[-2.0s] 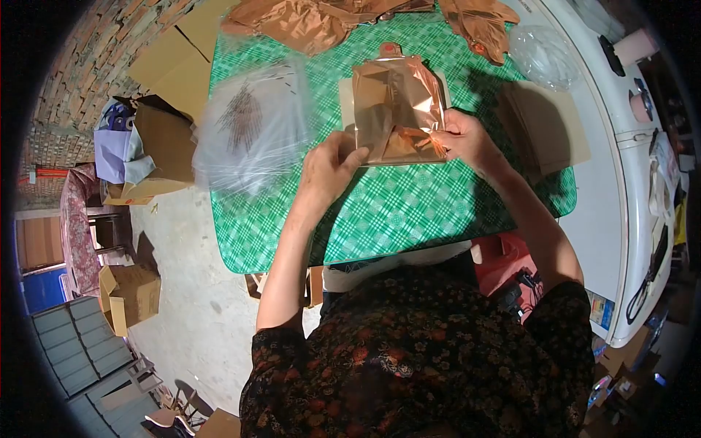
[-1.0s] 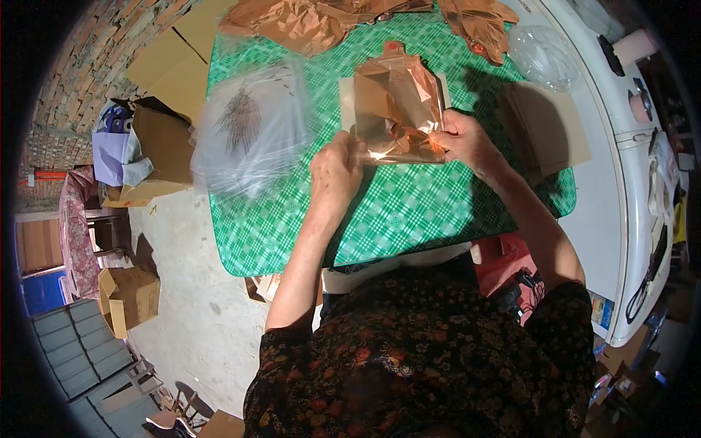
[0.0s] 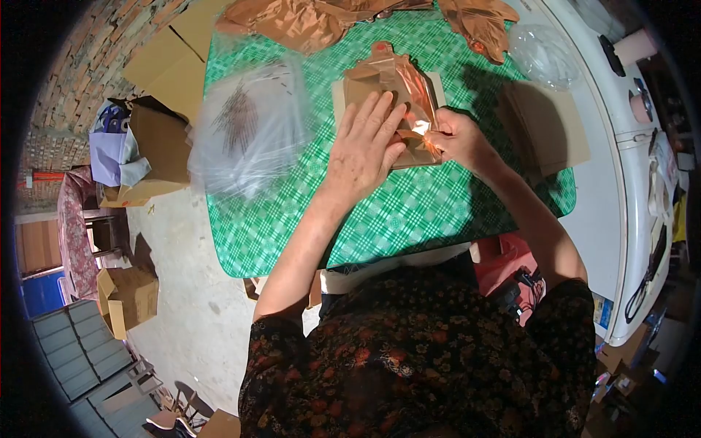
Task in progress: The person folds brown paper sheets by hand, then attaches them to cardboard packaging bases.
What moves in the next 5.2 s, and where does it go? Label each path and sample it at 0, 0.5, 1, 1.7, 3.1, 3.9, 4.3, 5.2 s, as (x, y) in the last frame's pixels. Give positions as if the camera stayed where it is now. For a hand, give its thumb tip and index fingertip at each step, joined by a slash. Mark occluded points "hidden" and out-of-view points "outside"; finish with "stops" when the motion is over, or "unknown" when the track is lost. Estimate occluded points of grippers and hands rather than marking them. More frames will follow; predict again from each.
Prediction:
right hand: (424, 134)/(424, 133) (434, 129)/(435, 120) (420, 204)/(425, 153) (414, 201)/(424, 151) (437, 167)/(442, 126) (439, 181)/(442, 150) (441, 178)/(442, 153) (436, 170)/(444, 152)

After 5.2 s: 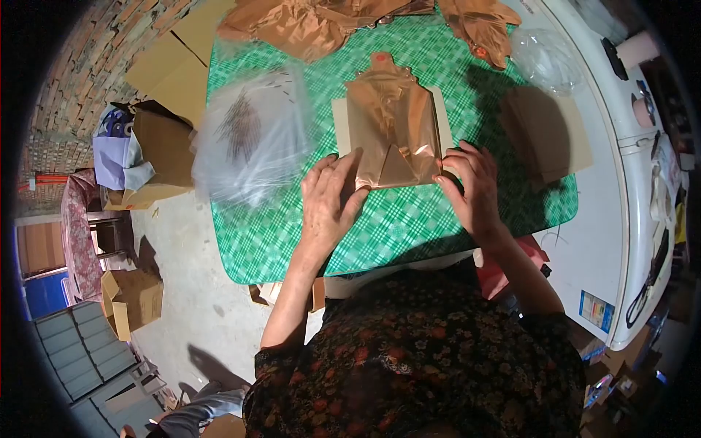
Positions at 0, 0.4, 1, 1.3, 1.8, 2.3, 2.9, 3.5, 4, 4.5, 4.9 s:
copper foil balloon sheet: (392, 127) (393, 128) (390, 120) (391, 122) (389, 122) (389, 124) (386, 95) (407, 214) (409, 211) (413, 216) (413, 220)
printed cardboard backing card with hang hole: (392, 135) (392, 135) (392, 135) (392, 135) (392, 135) (392, 135) (375, 117) (408, 215) (410, 204) (414, 208) (416, 211)
left hand: (362, 191)/(357, 152) (364, 196)/(361, 161) (419, 171)/(421, 132) (416, 162)/(418, 125) (414, 161)/(418, 125) (415, 160)/(417, 126) (412, 159)/(408, 110) (379, 182)/(386, 145) (411, 188)/(421, 147) (422, 193)/(435, 150) (434, 204)/(446, 164)
right hand: (439, 179)/(446, 162) (442, 180)/(446, 157) (441, 180)/(443, 160) (440, 180)/(443, 158) (401, 98)/(412, 79) (389, 92)/(398, 88) (397, 58)/(399, 57) (430, 257)/(427, 249) (426, 252)/(428, 249) (428, 252)/(431, 250) (432, 253)/(436, 248)

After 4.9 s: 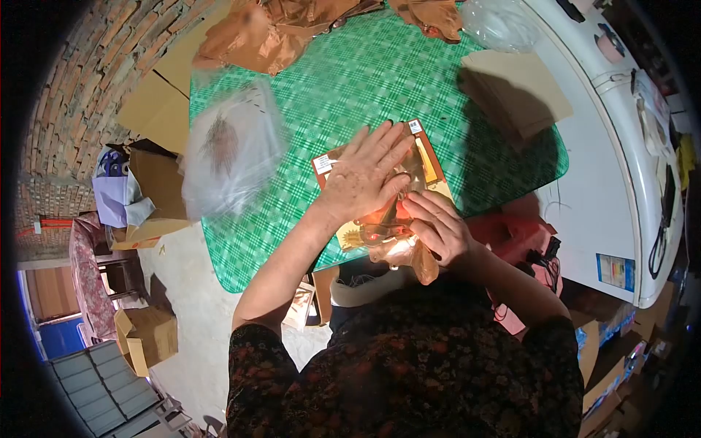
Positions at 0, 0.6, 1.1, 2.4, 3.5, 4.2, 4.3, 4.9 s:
copper foil balloon sheet: (389, 199) (402, 205) (402, 207) (394, 213) (377, 156) (377, 168) (377, 169) (380, 175)
printed cardboard backing card with hang hole: (383, 184) (386, 189) (383, 190) (380, 195) (363, 142) (363, 147) (363, 149) (367, 154)
left hand: (408, 180)/(412, 137) (410, 186)/(415, 142) (413, 192)/(417, 146) (412, 195)/(420, 153) (390, 153)/(385, 116) (395, 163)/(392, 127) stops
right hand: (416, 231)/(418, 224) (443, 234)/(442, 196) (444, 228)/(442, 194) (429, 233)/(415, 214) (412, 184)/(394, 159) (394, 153)/(387, 108) (403, 160)/(396, 115) (401, 140)/(397, 114)

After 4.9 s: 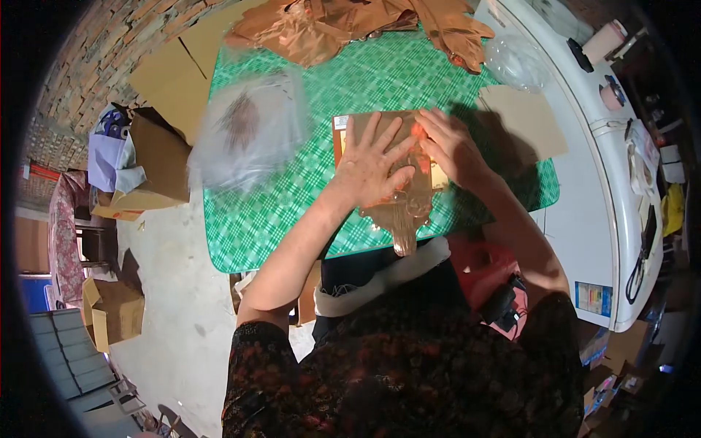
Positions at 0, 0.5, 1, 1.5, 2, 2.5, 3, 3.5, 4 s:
copper foil balloon sheet: (394, 177) (392, 182) (393, 181) (401, 183) (401, 187) (398, 190) (403, 206) (403, 215) (399, 217)
printed cardboard backing card with hang hole: (389, 155) (388, 161) (392, 164) (433, 195) (495, 201) (439, 89) (405, 119) (402, 136) (404, 141)
left hand: (410, 172)/(412, 137) (408, 179)/(412, 143) (410, 185)/(416, 149) (418, 187)/(425, 152) (419, 192)/(425, 157) (418, 193)/(427, 159) (421, 194)/(432, 154) (420, 192)/(422, 156) (405, 172)/(414, 159)
right hand: (420, 149)/(420, 125) (446, 170)/(446, 150) (437, 218)/(438, 171) (448, 224)/(444, 215) (547, 246)/(546, 244) (491, 94)/(490, 96) (449, 106)/(453, 109) (438, 171)/(444, 153) (435, 233)/(434, 210)

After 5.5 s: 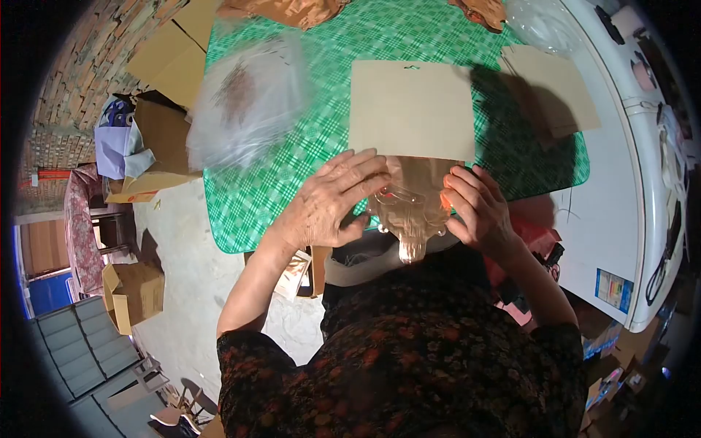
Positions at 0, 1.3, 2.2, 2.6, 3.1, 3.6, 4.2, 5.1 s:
copper foil balloon sheet: (412, 199) (419, 217) (422, 143) (414, 135) (426, 216) (422, 223) (417, 227) (409, 207)
printed cardboard backing card with hang hole: (412, 109) (405, 120) (406, 123) (404, 120) (407, 122) (408, 129) (403, 135) (399, 115)
left hand: (358, 216)/(387, 178) (368, 207)/(386, 180) (384, 164)/(374, 165) (381, 151)/(370, 154) (381, 214)/(394, 174) (396, 219)/(405, 178) (391, 226)/(400, 188) (379, 201)/(394, 167)
right hand: (450, 212)/(446, 191) (459, 198)/(453, 184) (461, 168)/(462, 166) (452, 156)/(458, 155) (451, 200)/(457, 176) (443, 205)/(438, 179) (444, 209)/(440, 189) (445, 195)/(437, 171)

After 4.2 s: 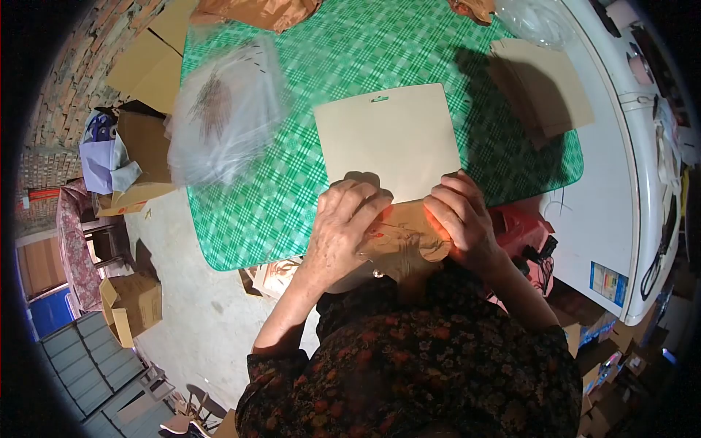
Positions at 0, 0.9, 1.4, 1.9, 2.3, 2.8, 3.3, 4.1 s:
copper foil balloon sheet: (405, 239) (397, 218) (395, 195) (387, 143) (383, 137) (395, 142) (393, 139) (391, 145)
printed cardboard backing card with hang hole: (388, 145) (382, 124) (381, 125) (378, 124) (377, 122) (377, 123) (378, 121) (377, 128)
left hand: (379, 238)/(386, 200) (365, 213)/(379, 179) (368, 199)/(368, 180) (365, 164)/(353, 155) (406, 190)/(406, 137) stops
right hand: (433, 217)/(428, 199) (434, 203)/(425, 180) (432, 189)/(422, 166) (424, 165)/(429, 138) (424, 163)/(427, 136) (442, 154)/(450, 126) (423, 209)/(433, 155) (382, 85)/(387, 72)

